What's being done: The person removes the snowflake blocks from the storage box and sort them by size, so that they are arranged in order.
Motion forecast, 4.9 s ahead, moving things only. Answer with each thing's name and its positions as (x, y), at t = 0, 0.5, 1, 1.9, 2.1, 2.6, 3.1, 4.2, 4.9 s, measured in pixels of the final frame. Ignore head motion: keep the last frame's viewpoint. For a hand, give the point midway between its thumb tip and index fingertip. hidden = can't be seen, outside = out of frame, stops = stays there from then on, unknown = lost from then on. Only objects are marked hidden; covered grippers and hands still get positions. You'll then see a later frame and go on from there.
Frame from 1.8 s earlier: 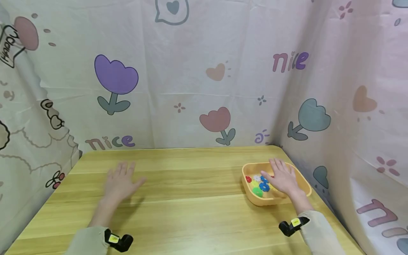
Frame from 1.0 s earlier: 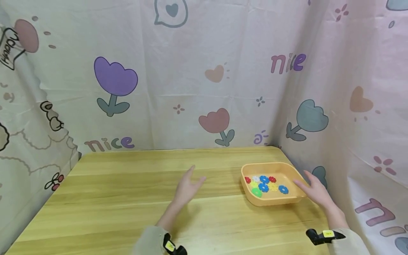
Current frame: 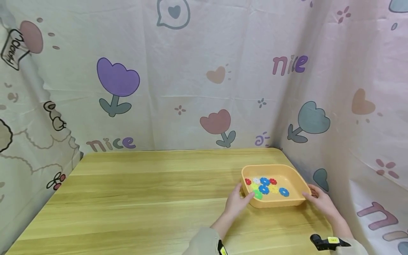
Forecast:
orange plastic storage box: (275, 186) (270, 187) (263, 186) (241, 188) (234, 189) (216, 194) (201, 199) (167, 211) (167, 211)
large blue snowflake block: (265, 181) (260, 182) (255, 182) (234, 183) (228, 184) (213, 188) (198, 192) (170, 202) (171, 202)
large blue snowflake block: (264, 190) (258, 190) (252, 189) (231, 192) (224, 193) (208, 197) (193, 203) (163, 213) (162, 214)
large yellow snowflake block: (273, 189) (269, 189) (263, 189) (242, 191) (235, 193) (219, 196) (205, 201) (176, 212) (175, 213)
large green snowflake block: (258, 194) (252, 194) (245, 194) (222, 197) (215, 199) (198, 203) (182, 209) (149, 221) (149, 221)
left hand: (245, 189) (239, 188) (232, 187) (207, 191) (198, 192) (179, 197) (161, 205) (122, 216) (122, 214)
right hand: (305, 191) (301, 193) (292, 192) (267, 191) (260, 192) (246, 198) (231, 202) (201, 215) (201, 214)

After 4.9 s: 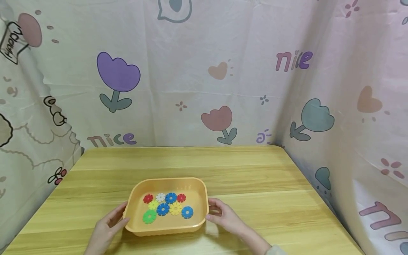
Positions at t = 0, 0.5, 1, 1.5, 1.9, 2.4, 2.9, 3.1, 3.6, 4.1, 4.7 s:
large blue snowflake block: (171, 198) (171, 198) (171, 198) (171, 198) (170, 199) (169, 199) (170, 199) (172, 197) (198, 179) (218, 190) (215, 192)
right hand: (201, 211) (206, 187) (178, 189) (164, 193) (165, 196) (165, 201) (165, 199) (166, 196) (192, 177) (214, 188) (213, 191)

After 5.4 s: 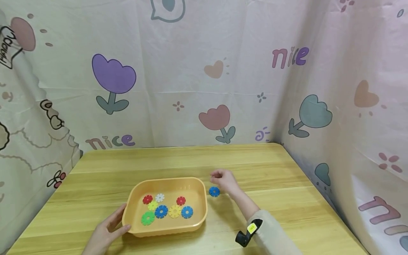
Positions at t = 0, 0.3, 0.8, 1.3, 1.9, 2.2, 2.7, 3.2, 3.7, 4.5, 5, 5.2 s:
large blue snowflake block: (161, 212) (161, 212) (161, 212) (161, 212) (161, 211) (162, 210) (171, 197) (200, 180) (224, 185) (226, 190) stops
right hand: (206, 179) (186, 181) (158, 195) (155, 208) (157, 214) (158, 210) (168, 195) (199, 179) (223, 184) (224, 189) (224, 184) (219, 180)

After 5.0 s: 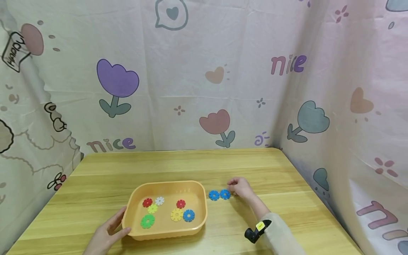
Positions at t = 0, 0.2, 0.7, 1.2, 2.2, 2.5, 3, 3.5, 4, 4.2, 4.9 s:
large yellow snowflake block: (177, 215) (177, 215) (177, 215) (177, 215) (174, 216) (172, 217) (172, 217) (171, 214) (182, 191) (195, 186) (231, 189)
right hand: (224, 188) (219, 184) (191, 184) (171, 203) (168, 220) (167, 220) (168, 221) (166, 215) (179, 192) (193, 186) (229, 189)

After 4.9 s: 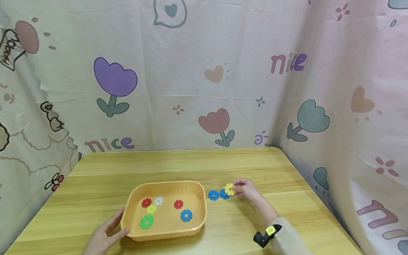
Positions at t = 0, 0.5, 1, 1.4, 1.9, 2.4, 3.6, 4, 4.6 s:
right hand: (229, 189) (236, 191) (236, 192) (237, 192) (231, 182) (206, 183) (142, 215) (141, 221) (140, 226)

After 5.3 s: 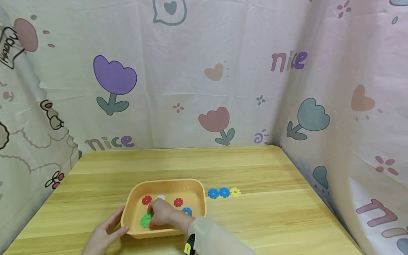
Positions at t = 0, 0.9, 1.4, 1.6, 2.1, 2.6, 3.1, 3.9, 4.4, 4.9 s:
large green snowflake block: (146, 220) (154, 210) (171, 196) (181, 191) (212, 183) (238, 183) (248, 187) (246, 190) stops
right hand: (143, 223) (151, 210) (168, 196) (179, 191) (211, 185) (238, 184) (248, 188) (246, 192) (247, 192) (247, 186)

